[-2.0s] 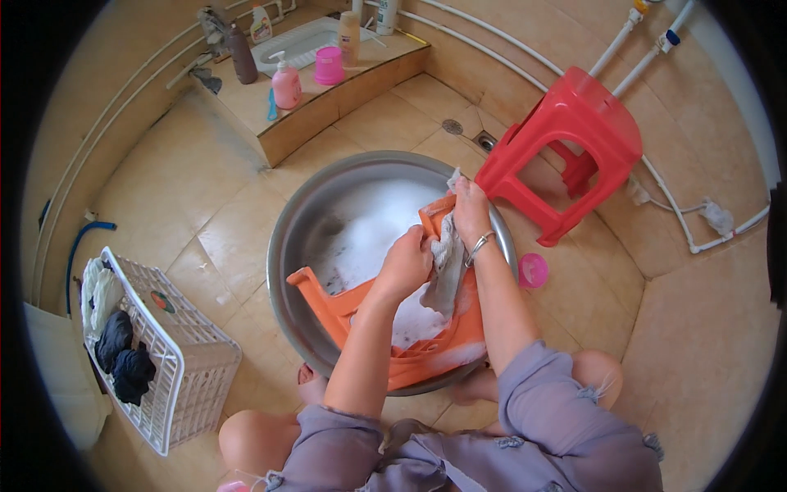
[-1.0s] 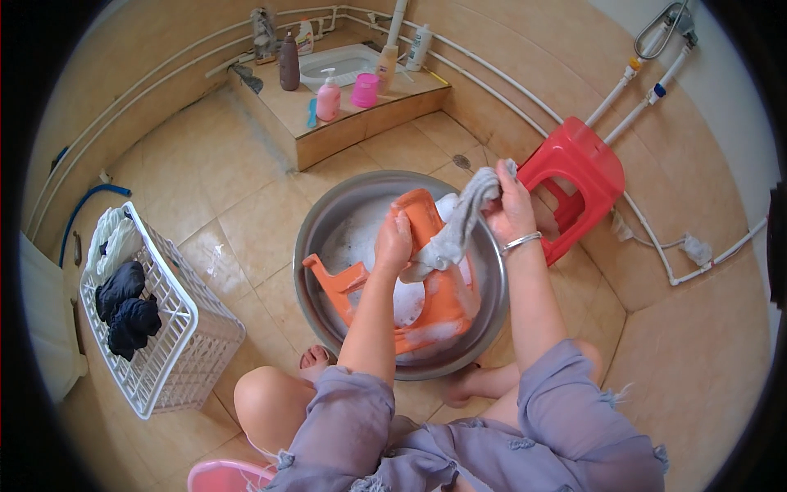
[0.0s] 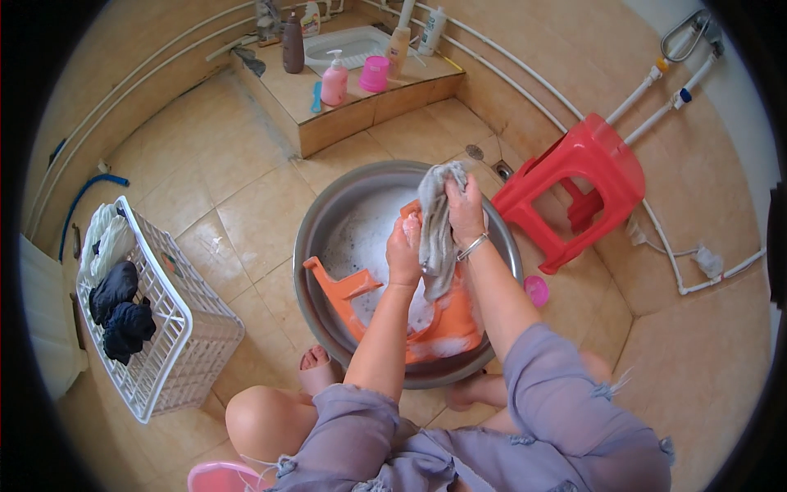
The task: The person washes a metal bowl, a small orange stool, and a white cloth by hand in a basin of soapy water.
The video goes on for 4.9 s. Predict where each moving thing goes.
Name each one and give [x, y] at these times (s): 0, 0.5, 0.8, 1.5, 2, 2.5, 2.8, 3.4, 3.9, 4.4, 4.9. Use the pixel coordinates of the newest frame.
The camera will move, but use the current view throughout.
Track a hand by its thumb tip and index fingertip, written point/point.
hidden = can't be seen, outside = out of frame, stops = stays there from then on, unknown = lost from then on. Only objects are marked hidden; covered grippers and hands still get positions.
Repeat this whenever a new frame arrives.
small orange plastic stool: [400, 289] [398, 289] [391, 288] [409, 281] [411, 278] [411, 279] [419, 275] [426, 282] [418, 282] [421, 281] [415, 287]
grey cleaning rag: [437, 221] [421, 226] [425, 222] [425, 251] [450, 287] [433, 258] [452, 250] [444, 256] [462, 256] [481, 258] [430, 279]
left hand: [415, 219]/[414, 218] [414, 224]/[412, 218] [405, 219]/[408, 213] [395, 211]/[408, 208] [397, 212]/[412, 214] [392, 218]/[400, 227] [390, 216]/[401, 216] [338, 238]/[339, 232] [426, 246]/[408, 253] [425, 242]/[409, 253] [418, 244]/[406, 252]
right hand: [435, 182]/[436, 179] [414, 185]/[431, 180] [437, 189]/[451, 183] [428, 250]/[437, 222] [448, 286]/[465, 267] [442, 224]/[445, 223] [458, 217]/[458, 220] [443, 219]/[448, 235] [475, 239]/[487, 239] [484, 248]/[499, 240] [436, 256]/[437, 259]

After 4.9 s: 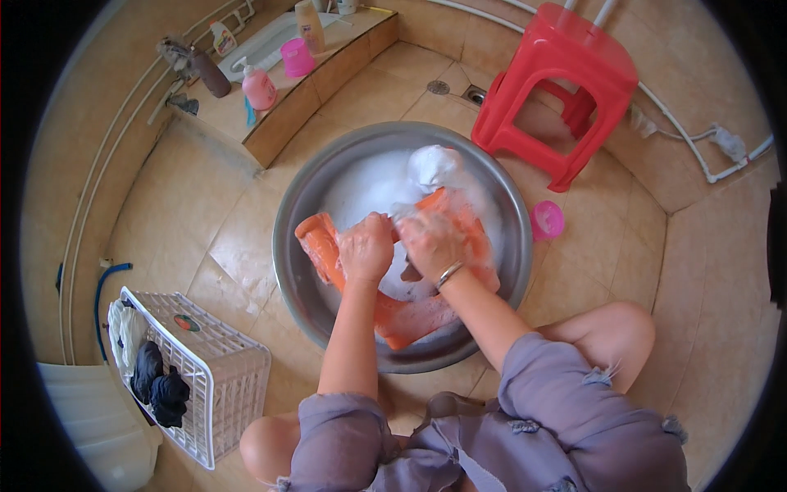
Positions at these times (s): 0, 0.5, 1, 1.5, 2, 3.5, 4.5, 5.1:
small orange plastic stool: [400, 264] [399, 265] [400, 264] [401, 261] [400, 262] [404, 253] [412, 248] [413, 246]
grey cleaning rag: [412, 252] [443, 241] [443, 245] [375, 244] [415, 242] [387, 255] [447, 218] [397, 245]
left hand: [386, 218]/[379, 230] [388, 217]/[381, 229] [383, 220]/[383, 227] [334, 238]/[303, 229] [326, 240]/[313, 234] [347, 231]/[317, 233] [354, 231]/[320, 231] [355, 231]/[318, 232]
right hand: [410, 225]/[414, 226] [445, 205]/[443, 204] [445, 200]/[447, 195] [375, 242]/[370, 237] [367, 244]/[368, 241] [380, 249]/[381, 244] [445, 200]/[449, 200] [396, 243]/[394, 246]

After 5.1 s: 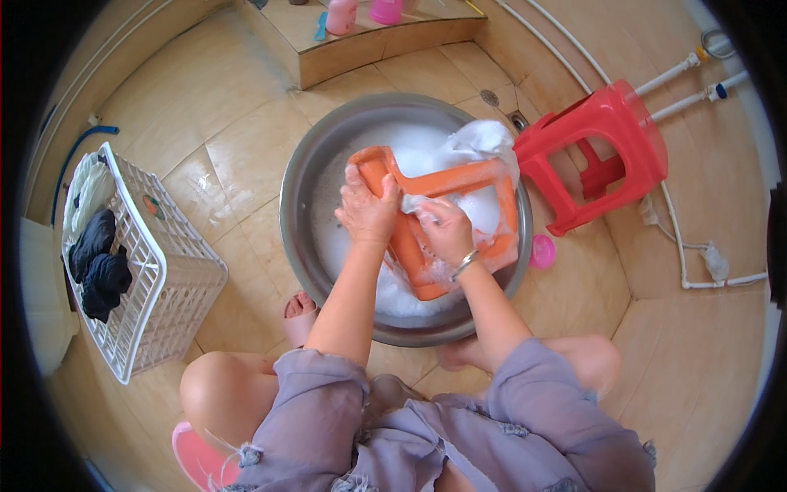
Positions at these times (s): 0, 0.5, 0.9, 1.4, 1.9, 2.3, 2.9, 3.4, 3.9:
small orange plastic stool: [433, 219] [432, 216] [432, 219] [435, 220] [435, 219] [421, 214] [449, 221] [438, 216] [435, 214]
grey cleaning rag: [421, 212] [439, 221] [421, 234] [411, 214] [447, 249] [483, 221] [477, 274] [454, 262] [445, 260]
left hand: [384, 181]/[345, 168] [388, 179]/[350, 165] [380, 180]/[344, 168] [374, 176]/[346, 168] [384, 181]/[353, 168] [435, 227]/[425, 207] [455, 284]/[451, 281] [443, 294]/[446, 272] [441, 287]/[445, 276]
right hand: [421, 209]/[417, 212] [455, 200]/[436, 196] [414, 241]/[414, 235] [409, 233]/[408, 222] [436, 272]/[433, 261] [509, 208]/[509, 195] [515, 250]/[525, 244] [470, 268]/[473, 254] [459, 276]/[464, 261]

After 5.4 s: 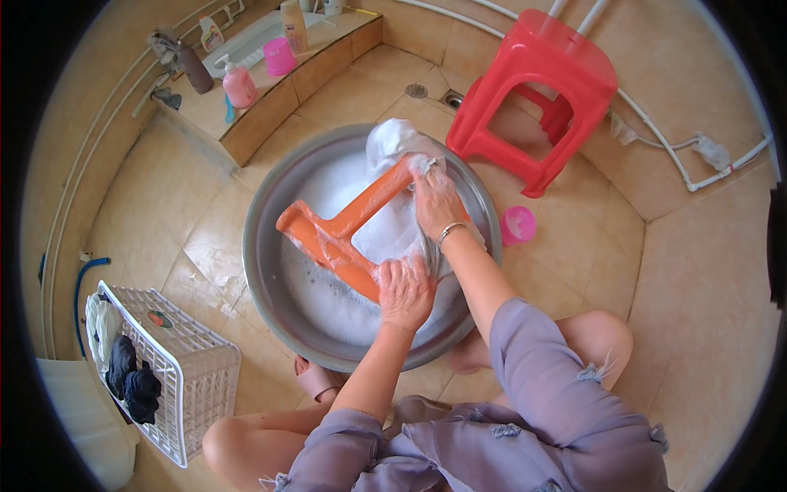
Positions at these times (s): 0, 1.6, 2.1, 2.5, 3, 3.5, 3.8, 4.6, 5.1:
small orange plastic stool: [369, 234] [390, 219] [384, 219] [381, 226] [380, 236] [374, 237] stops
grey cleaning rag: [424, 228] [442, 176] [395, 226] [390, 193] [407, 225] [416, 248] [431, 244] [443, 251] [434, 245]
white cloth: [395, 144] [395, 144] [395, 144] [395, 144] [395, 144] [395, 144] [395, 144] [378, 136] [348, 181]
left hand: [431, 278]/[418, 258] [446, 273]/[436, 258] [452, 261]/[449, 242] [437, 274]/[430, 254] [432, 275]/[425, 261] [414, 275]/[396, 282] [406, 278]/[391, 281] [438, 287]/[428, 276] [442, 279]/[431, 269]
right hand: [421, 191]/[417, 169] [431, 176]/[425, 167] [386, 218]/[380, 216] [389, 207]/[373, 198] [391, 201]/[373, 187] [404, 189]/[395, 183] [471, 205]/[471, 194] [384, 130]/[383, 116] [442, 211]/[446, 194]

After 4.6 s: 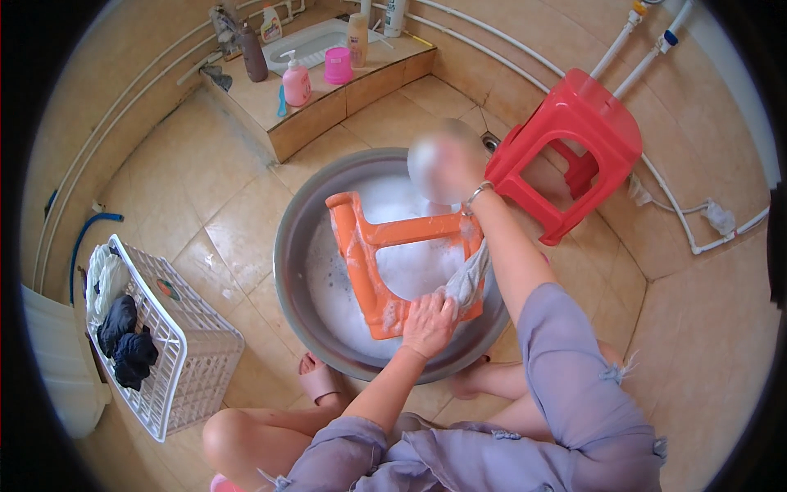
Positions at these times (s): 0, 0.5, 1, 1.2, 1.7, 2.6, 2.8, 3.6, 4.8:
grey cleaning rag: [465, 280] [457, 274] [461, 256] [455, 258] [454, 258] [461, 244] [458, 245] [451, 237] [462, 232]
white cloth: [429, 166] [399, 201] stops
left hand: [455, 313]/[448, 301] [460, 306]/[452, 295] [469, 303]/[461, 286] [465, 302]/[457, 291] [465, 300]/[459, 287] [469, 297]/[463, 283] [469, 296]/[463, 283] [468, 291]/[459, 285] [460, 290]/[459, 285]
right hand: [432, 161]/[433, 148] [470, 245]/[475, 230] [469, 231]/[465, 217] [463, 234]/[461, 221] [464, 234]/[461, 223] [464, 203]/[462, 195] [460, 196]/[462, 186] [448, 199]/[447, 179] [457, 177]/[458, 166]

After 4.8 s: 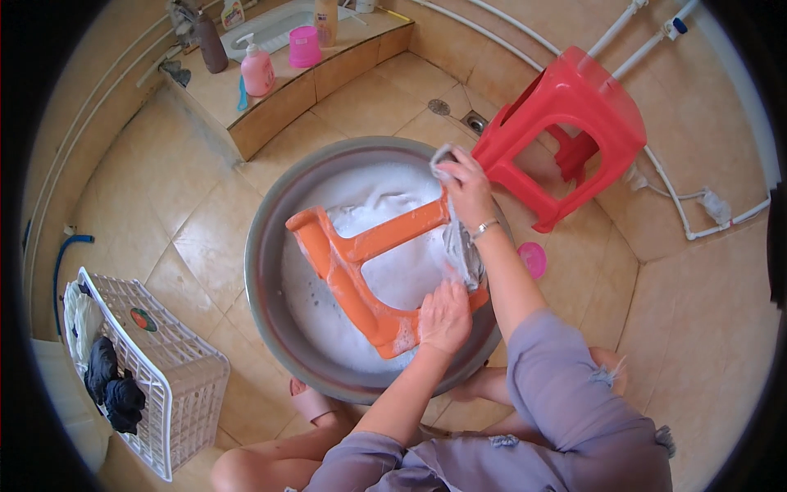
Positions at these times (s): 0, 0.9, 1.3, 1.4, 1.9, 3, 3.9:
small orange plastic stool: [387, 264] [370, 301] [353, 304] [351, 300] [362, 298] [389, 256] [400, 257]
grey cleaning rag: [457, 234] [418, 251] [397, 257] [395, 254] [369, 248] [339, 306] [383, 281]
left hand: [458, 299]/[456, 293] [390, 258]/[388, 235] [384, 226]/[367, 230] [382, 226]/[368, 230] [335, 233]/[340, 231] [283, 281]/[307, 272] [358, 265]/[352, 252]
right hand: [450, 171]/[450, 157] [439, 181]/[433, 181] [376, 190]/[377, 176] [377, 186]/[381, 175] [344, 181]/[337, 176] [349, 294]/[346, 283] [378, 221]/[376, 217]

